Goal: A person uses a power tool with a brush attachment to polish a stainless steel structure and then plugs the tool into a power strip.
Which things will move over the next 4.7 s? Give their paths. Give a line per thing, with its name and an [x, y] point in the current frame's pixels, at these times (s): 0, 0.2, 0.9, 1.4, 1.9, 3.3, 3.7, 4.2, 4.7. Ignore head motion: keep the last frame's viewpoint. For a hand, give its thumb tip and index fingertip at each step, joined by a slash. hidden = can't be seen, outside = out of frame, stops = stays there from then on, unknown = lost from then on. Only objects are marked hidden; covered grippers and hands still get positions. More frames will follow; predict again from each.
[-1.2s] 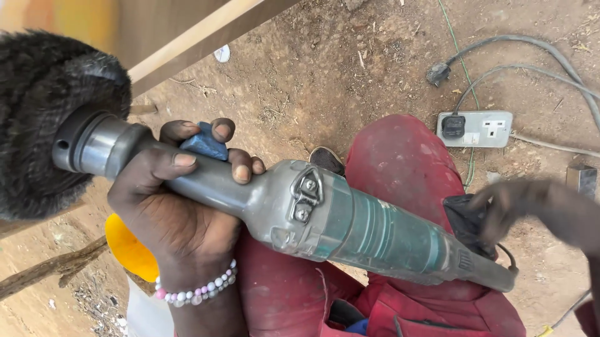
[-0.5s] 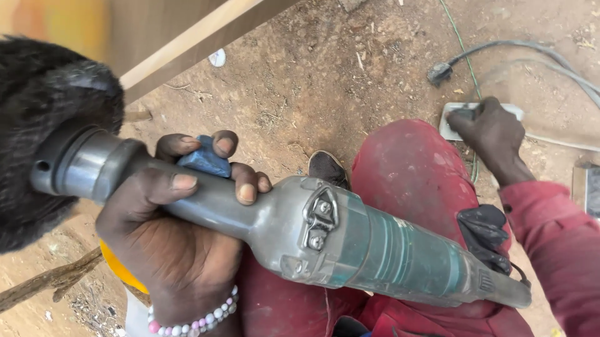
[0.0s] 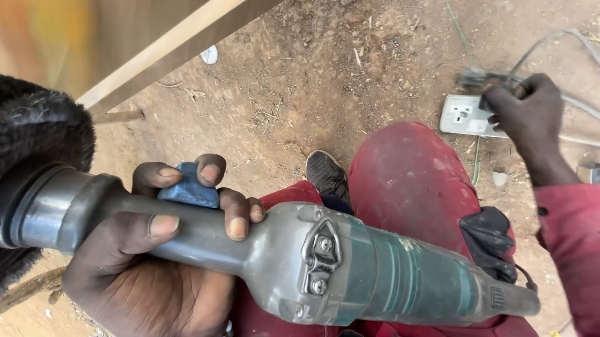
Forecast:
teal and grey polisher with black buffing wheel: [309, 262] [313, 262] [323, 267] [321, 257] [336, 262] [305, 265] [298, 266] [293, 286] [251, 308]
blue polishing compound block: [189, 188] [195, 191] [207, 187] [204, 180] [212, 194] [193, 228] [186, 230] [176, 226] [115, 242]
black power plug with thin cord: [495, 99] [511, 103] [514, 115] [509, 112] [515, 108] [509, 121] stops
dark grey plug with thick grey cable: [472, 78] [472, 78] [472, 78] [472, 78] [472, 78] [523, 117] hidden hidden hidden
left hand: [158, 228]/[168, 187] [165, 232]/[174, 190] [179, 227]/[191, 187] [178, 211]/[183, 171] [195, 229]/[191, 198] [181, 254]/[176, 231] [172, 259]/[167, 237] [160, 265]/[163, 230] [98, 277]/[94, 241]
right hand: [482, 99]/[500, 96] [504, 91]/[528, 96] [500, 113]/[527, 122] [500, 109]/[523, 121] [503, 108]/[521, 121] [540, 84]/[544, 79] unknown

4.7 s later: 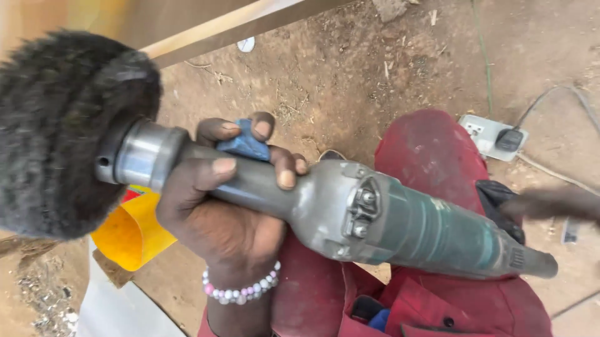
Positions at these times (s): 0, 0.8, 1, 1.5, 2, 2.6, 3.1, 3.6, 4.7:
teal and grey polisher with black buffing wheel: [342, 211] [358, 193] [361, 190] [366, 192] [364, 199] [371, 198] [361, 233] [346, 235] [316, 218]
blue polishing compound block: [245, 142] [277, 132] [284, 132] [295, 128] [290, 139] [297, 132] [288, 149] [272, 156] [208, 141]
black power plug with thin cord: [508, 139] [508, 139] [508, 139] [508, 139] [508, 139] [508, 139] [508, 139] [506, 132] [509, 155]
left hand: [226, 167]/[229, 138] [269, 137]/[267, 119] [275, 136]/[274, 119] [288, 129]/[284, 112] [283, 140]/[279, 121] [286, 117]/[283, 114] [272, 147]/[272, 135] [260, 169]/[263, 150] [181, 173]/[193, 137]
right hand: [551, 228]/[548, 182] [468, 317]/[480, 312] [468, 317]/[475, 307] [468, 322]/[483, 316] [466, 322]/[454, 297] [466, 319]/[458, 298] outside [539, 88]/[580, 63] [532, 298]/[490, 242]

